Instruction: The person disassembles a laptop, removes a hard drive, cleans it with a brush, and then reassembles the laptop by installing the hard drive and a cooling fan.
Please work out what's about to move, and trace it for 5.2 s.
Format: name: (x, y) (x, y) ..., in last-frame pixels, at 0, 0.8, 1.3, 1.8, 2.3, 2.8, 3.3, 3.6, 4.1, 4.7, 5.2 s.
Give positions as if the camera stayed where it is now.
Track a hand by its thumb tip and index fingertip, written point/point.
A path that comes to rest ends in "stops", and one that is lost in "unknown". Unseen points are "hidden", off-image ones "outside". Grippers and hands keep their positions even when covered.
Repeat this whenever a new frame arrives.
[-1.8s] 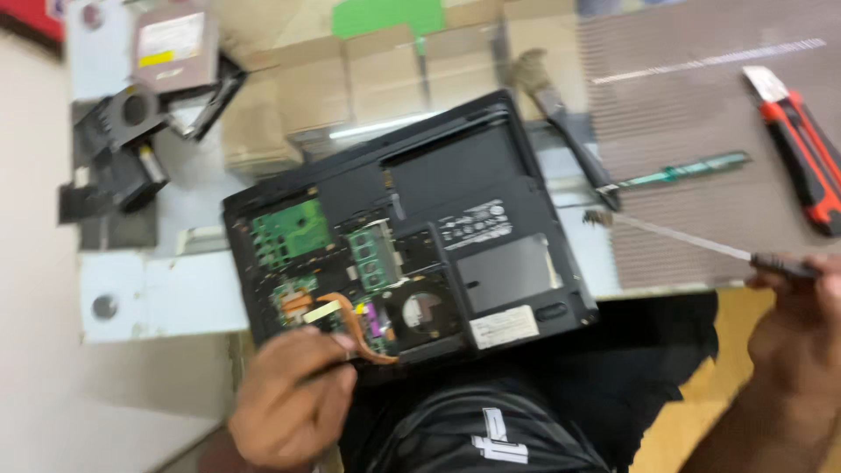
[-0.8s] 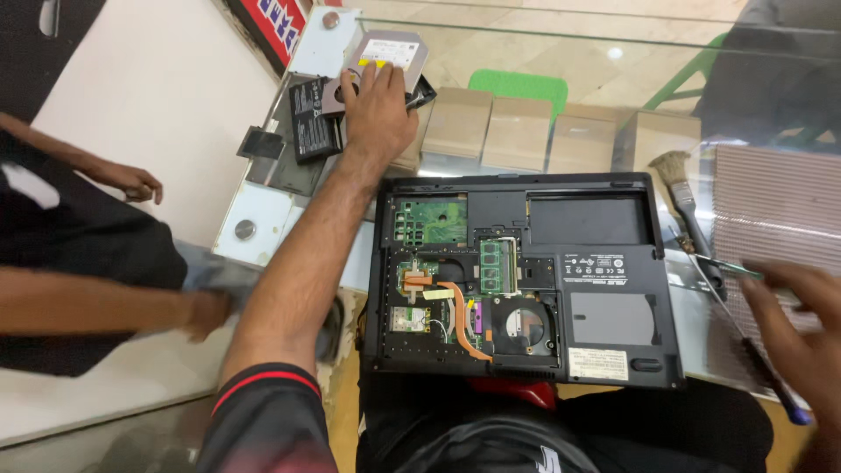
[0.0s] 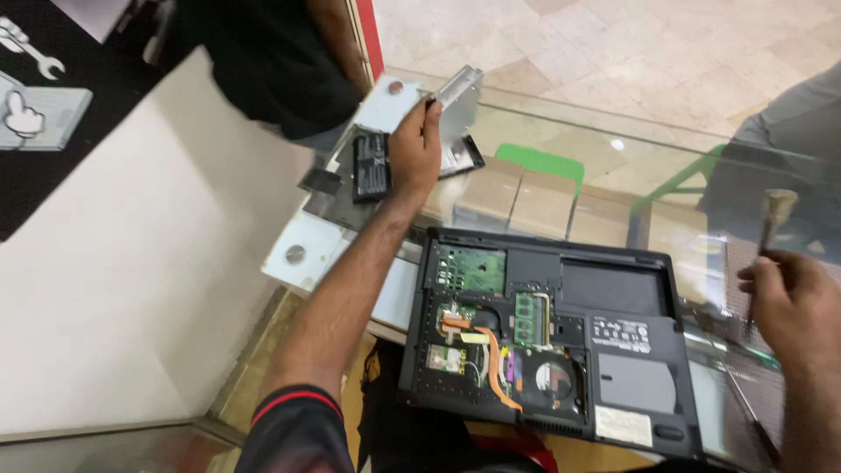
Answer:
silver optical drive: (455, 108) (425, 298) (382, 381) (285, 458) (312, 450) (337, 466) (322, 456) (309, 435) (304, 433) (341, 452) (316, 442)
black-handled paintbrush: (766, 250) (593, 323) (480, 468) (366, 456) (368, 457) (371, 422) (371, 410) outside outside (345, 446) (360, 412)
small cooling fan: (407, 165) (413, 188) (413, 188) hidden hidden hidden hidden hidden hidden hidden hidden
left hand: (441, 116)/(444, 111) (348, 291)/(365, 282) (345, 419)/(352, 344) outside/(313, 405) outside/(321, 425) outside/(353, 452) outside/(340, 443) outside/(323, 418) outside/(312, 411) outside/(351, 447) outside/(327, 420)
right hand: (763, 268)/(756, 265) (569, 377)/(570, 325) outside/(477, 444) outside/(386, 428) outside (371, 425)/(365, 420) (362, 434)/(360, 423) outside outside (360, 461)/(358, 471) (389, 438)/(397, 441)

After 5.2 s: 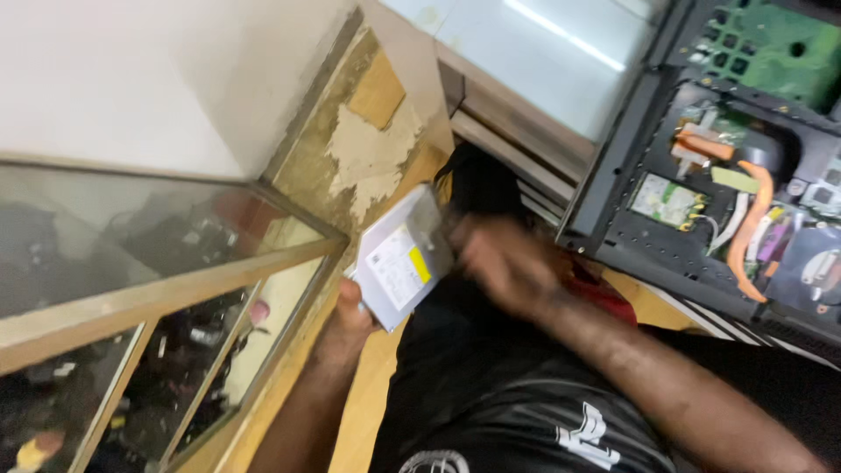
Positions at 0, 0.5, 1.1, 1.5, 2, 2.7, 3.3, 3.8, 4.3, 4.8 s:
silver optical drive: (402, 256) (448, 253) (414, 246) (409, 240) (405, 233) (381, 220) (380, 215) (415, 220) (393, 215) (399, 213)
black-handled paintbrush: (457, 234) (504, 269) (500, 259) (497, 255) (477, 260) (484, 261) (506, 225) (518, 245) (445, 294) (500, 234)
left hand: (399, 309)/(408, 231) (489, 324)/(425, 227) (396, 250)/(392, 237) (396, 258)/(403, 253) (355, 242)/(380, 238) (338, 226)/(369, 220) (338, 233)/(365, 224) (358, 255)/(378, 221) (369, 229)/(369, 221) (359, 224)/(381, 213)
right hand: (485, 270)/(492, 275) (464, 272)/(465, 239) (505, 280)/(473, 252) (494, 268)/(466, 257) (469, 287)/(449, 291) (499, 271)/(468, 253) (512, 235)/(492, 220) (475, 257)/(484, 230) (452, 308)/(441, 308) (497, 257)/(484, 240)

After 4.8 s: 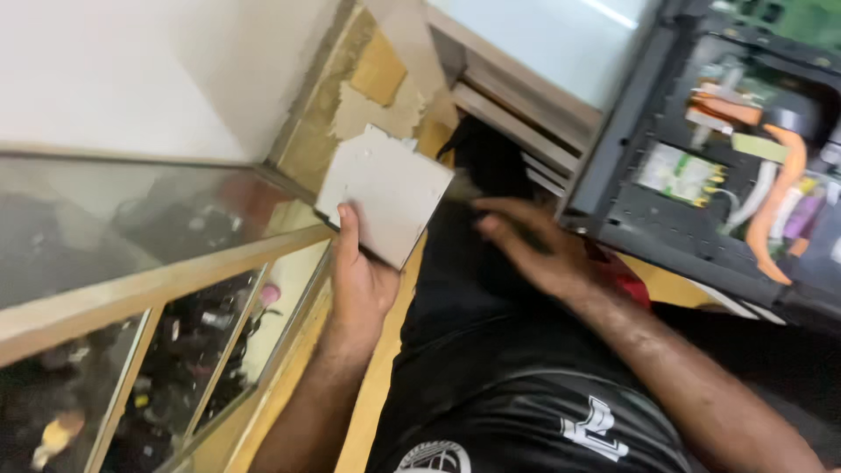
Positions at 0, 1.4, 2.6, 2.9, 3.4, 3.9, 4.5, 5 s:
silver optical drive: (385, 194) (395, 233) (369, 217) (364, 222) (422, 230) (407, 233) (423, 227) (410, 221)
black-handled paintbrush: (493, 210) (465, 259) (457, 248) (471, 232) (460, 300) (479, 304) (514, 225) (482, 249)
left hand: (342, 209)/(367, 196) (328, 249)/(381, 197) (336, 236)/(350, 199) (328, 239)/(349, 203) (368, 239)/(408, 213) (360, 246)/(395, 214) (364, 245)/(405, 209) (376, 232)/(403, 213)
right hand: (489, 235)/(477, 217) (501, 271)/(482, 266) (479, 283)/(468, 288) (485, 270)/(469, 265) (463, 313)/(445, 304) (483, 298)/(467, 292) (507, 275)/(492, 264) (485, 293)/(482, 306)

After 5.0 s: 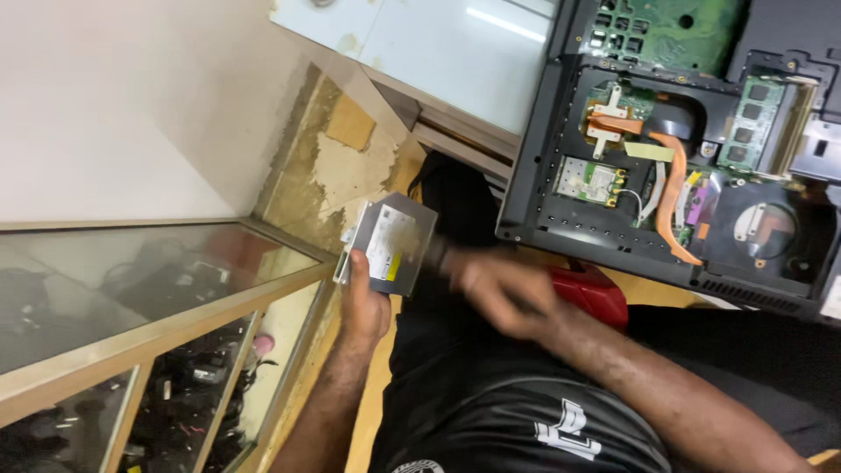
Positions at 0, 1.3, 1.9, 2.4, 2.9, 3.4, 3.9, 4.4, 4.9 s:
silver optical drive: (390, 243) (387, 255) (373, 261) (405, 260) (383, 250) (399, 292) (398, 273) (402, 278) (404, 285)
black-handled paintbrush: (449, 259) (482, 271) (483, 215) (452, 264) (472, 284) (437, 283) (493, 319) (476, 309) (455, 299)
left hand: (358, 255)/(385, 236) (401, 280)/(393, 252) (351, 256)/(357, 246) (363, 236)/(399, 248) (350, 235)/(393, 246) (366, 245)/(422, 228) (361, 221)/(408, 215) (370, 223)/(413, 222) (371, 239)/(414, 214)
right hand: (455, 298)/(455, 312) (507, 272)/(480, 264) (499, 237)/(480, 221) (453, 295)/(442, 270) (476, 309)/(456, 313) (442, 334)/(426, 307) (484, 310)/(463, 327) (490, 297)/(466, 303) (480, 313)/(467, 312)

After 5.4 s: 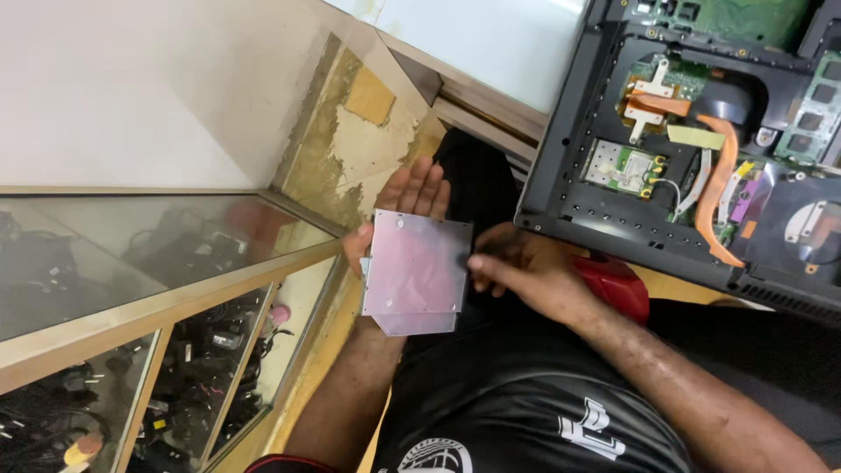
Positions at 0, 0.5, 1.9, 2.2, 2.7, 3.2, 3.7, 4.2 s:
silver optical drive: (417, 272) (448, 258) (365, 203) (363, 201) (404, 254) (472, 248) (513, 240) (657, 300)
black-handled paintbrush: (506, 250) (517, 204) (515, 166) (498, 253) (578, 72) outside outside outside
left hand: (364, 233)/(401, 175) (434, 286)/(437, 262) (344, 222)/(337, 213) (343, 222)/(329, 215) (413, 311)/(412, 300) (475, 311)/(483, 331) (508, 299)/(507, 326) (466, 262)/(445, 223)
right hand: (478, 266)/(475, 257) (508, 247)/(524, 219) (538, 238)/(523, 240) (511, 299)/(496, 279) (578, 169)/(565, 103) (566, 25)/outside (569, 248)/(551, 106) (733, 302)/(726, 178)

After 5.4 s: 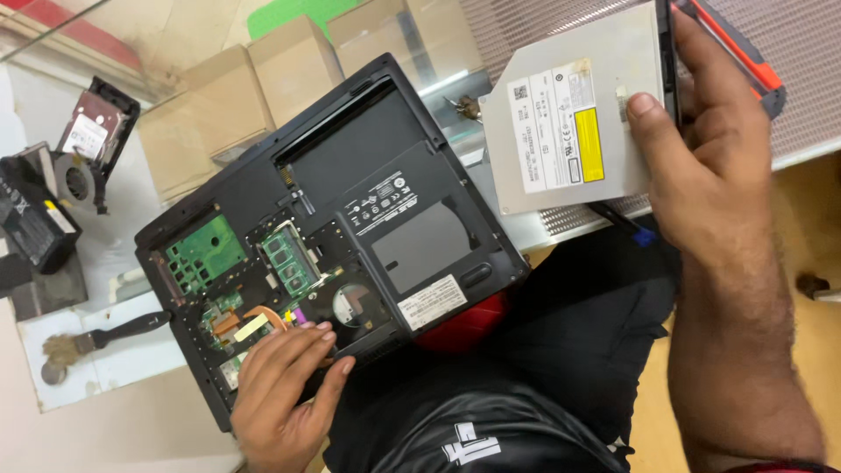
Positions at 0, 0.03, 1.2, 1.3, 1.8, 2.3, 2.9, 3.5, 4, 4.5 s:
black opened laptop: (335, 243) (333, 244) (299, 257) (299, 257) (327, 245) stops
silver optical drive: (578, 112) (569, 111) (528, 261) (529, 251) (562, 150) (541, 148) (539, 175) (527, 178) (534, 169) (531, 175)
left hand: (353, 363)/(335, 349) (353, 362)/(336, 350) (444, 297)/(460, 294) (463, 294)/(476, 290) (386, 326)/(366, 293) (392, 329)/(374, 300) (394, 328)/(376, 299) stops
right hand: (631, 108)/(662, 25) (622, 109)/(651, 25) (650, 205)/(607, 146) (616, 217)/(592, 159) (619, 111)/(599, 71) (583, 115)/(555, 82) (576, 147)/(562, 107) (557, 147)/(577, 95) (610, 225)/(623, 129) (605, 243)/(605, 175)

